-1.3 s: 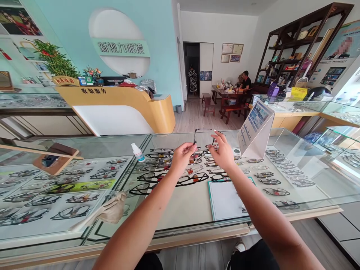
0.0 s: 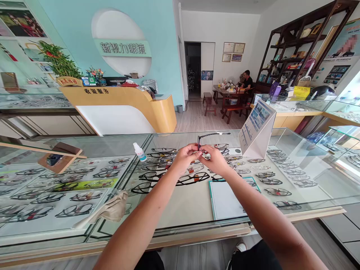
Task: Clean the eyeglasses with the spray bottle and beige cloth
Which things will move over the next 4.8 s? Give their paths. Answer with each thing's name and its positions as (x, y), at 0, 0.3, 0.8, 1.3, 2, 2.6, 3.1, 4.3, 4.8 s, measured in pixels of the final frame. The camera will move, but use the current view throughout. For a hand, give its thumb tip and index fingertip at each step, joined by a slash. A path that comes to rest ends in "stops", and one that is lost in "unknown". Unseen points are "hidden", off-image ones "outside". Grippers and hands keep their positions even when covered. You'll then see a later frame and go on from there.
black-framed eyeglasses with yellow tag: (200, 147) (201, 146) (208, 142) (208, 141) (208, 141) (208, 139) (205, 143) (207, 140) (209, 139)
small white spray bottle: (139, 152) (139, 152) (139, 152) (139, 149) (174, 139) (186, 145) (183, 147) hidden (160, 135)
left hand: (205, 155)/(198, 152) (202, 149)/(198, 149) (164, 142)/(150, 133) (160, 147)/(145, 145) (178, 139)/(172, 128) (183, 133)/(193, 142) (173, 130)/(186, 149) (197, 146)/(195, 154) (165, 134)/(164, 136)
right hand: (199, 156)/(196, 153) (200, 153)/(198, 150) (205, 149)/(202, 146) (205, 149)/(202, 146) (205, 147)/(202, 146) (205, 146)/(202, 144) (203, 148)/(199, 151) (206, 143)/(200, 145) (208, 142)/(203, 143)

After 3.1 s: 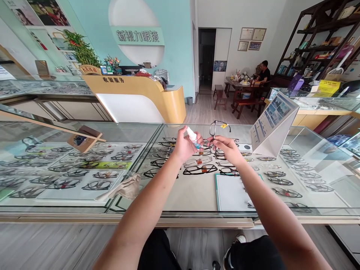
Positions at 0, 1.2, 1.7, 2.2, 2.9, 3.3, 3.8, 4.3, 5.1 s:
black-framed eyeglasses with yellow tag: (214, 135) (217, 132) (219, 131) (219, 132) (218, 132) (220, 131) (218, 132) (222, 129) (223, 129)
small white spray bottle: (193, 137) hidden (170, 124) (148, 131) (150, 136) (152, 140) stops
beige cleaning cloth: (126, 187) (126, 187) (126, 187) (126, 187) (126, 187) (126, 187) (129, 186) (184, 138) (202, 139)
left hand: (184, 120)/(195, 140) (207, 138)/(204, 146) (175, 124)/(174, 126) (156, 134)/(152, 130) (158, 135)/(137, 128) (139, 166)/(130, 153) (130, 185)/(130, 179) (187, 139)/(183, 131) (210, 142)/(203, 137)
right hand: (212, 140)/(208, 143) (216, 136)/(209, 137) (218, 135)/(212, 136) (219, 135)/(213, 136) (218, 136)/(212, 138) (219, 134)/(212, 134) (217, 134)/(211, 135) (220, 130)/(214, 132) (223, 131)/(215, 133)

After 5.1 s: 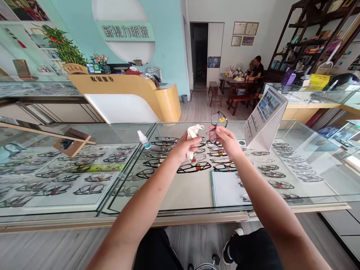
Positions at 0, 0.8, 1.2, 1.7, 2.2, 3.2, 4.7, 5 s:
black-framed eyeglasses with yellow tag: (215, 127) (215, 127) (216, 126) (211, 129) (218, 127) (203, 138) stops
left hand: (203, 140)/(196, 135) (199, 132)/(207, 132) (196, 129)/(201, 133) (200, 130)/(199, 137) (200, 130)/(198, 140) (195, 127)/(191, 132) (199, 140)/(198, 138) (203, 139)/(200, 136)
right hand: (215, 128)/(208, 131) (213, 130)/(207, 132) (214, 129)/(207, 132) (207, 135)/(201, 135) (215, 129)/(210, 129) (201, 140)/(196, 147) (200, 142)/(198, 152) (201, 141)/(198, 151)

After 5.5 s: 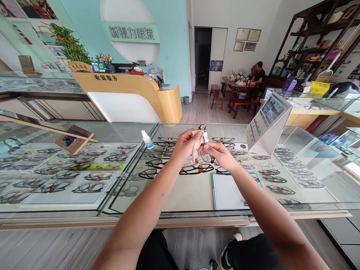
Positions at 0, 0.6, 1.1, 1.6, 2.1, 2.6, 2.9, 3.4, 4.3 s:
left hand: (204, 131)/(201, 139) (204, 140)/(204, 136) (203, 131)/(201, 139) (205, 139)/(205, 140) (208, 138)/(204, 141) (202, 134)/(202, 142) (204, 138)/(206, 139) (196, 128)/(199, 133) (197, 128)/(201, 133)
right hand: (204, 146)/(198, 155) (205, 143)/(200, 153) (204, 145)/(200, 156) (206, 143)/(203, 155) (206, 143)/(202, 155) (206, 143)/(204, 156) (208, 141)/(205, 154) (209, 141)/(204, 151) (210, 139)/(205, 150)

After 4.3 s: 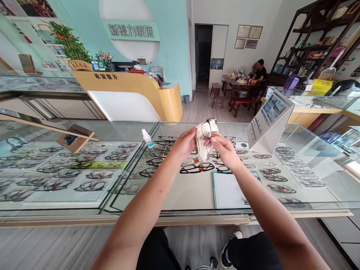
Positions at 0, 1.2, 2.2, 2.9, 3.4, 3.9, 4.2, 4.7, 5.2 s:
black-framed eyeglasses with yellow tag: (209, 137) (207, 139) (218, 133) (213, 133) stops
beige cleaning cloth: (204, 137) (203, 138) (204, 144) (205, 153) (205, 153) (207, 149) (210, 146) (211, 145) (206, 147)
left hand: (198, 127)/(201, 132) (211, 138)/(207, 135) (203, 131)/(206, 136) (213, 138)/(205, 149) (217, 141)/(206, 149) (220, 149)/(209, 151) (222, 150)/(214, 148) (222, 147)/(216, 146) (214, 137)/(212, 142)
right hand: (211, 138)/(205, 149) (208, 139)/(204, 152) (221, 131)/(210, 139) (214, 135)/(203, 139) (213, 136)/(201, 138) (214, 135)/(204, 142) (216, 133)/(205, 138) (217, 131)/(203, 135) (212, 136)/(199, 137)

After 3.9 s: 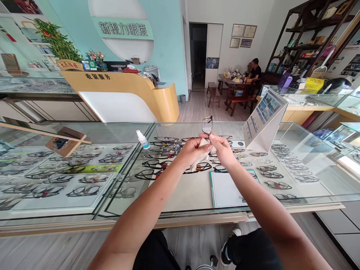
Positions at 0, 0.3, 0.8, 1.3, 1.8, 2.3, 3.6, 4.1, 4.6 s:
black-framed eyeglasses with yellow tag: (208, 133) (210, 132) (211, 132) (209, 133) (211, 133) (212, 133) (211, 133) (224, 126) (224, 127)
beige cleaning cloth: (203, 149) (206, 146) (208, 145) (203, 147) (205, 153) (207, 148) (204, 157) (157, 135) (126, 141)
left hand: (217, 148)/(206, 150) (218, 149)/(210, 148) (218, 147)/(212, 146) (210, 137)/(208, 142) (210, 139)/(210, 146) (219, 147)/(215, 146) (207, 135)/(205, 149) (147, 111)/(156, 118) (135, 126)/(117, 130)
right hand: (210, 135)/(200, 142) (212, 133)/(201, 138) (213, 131)/(200, 135) (208, 136)/(195, 137) (212, 132)/(201, 138) (212, 132)/(201, 137) (209, 136)/(201, 141) (225, 126)/(216, 128) (224, 127)/(216, 130)

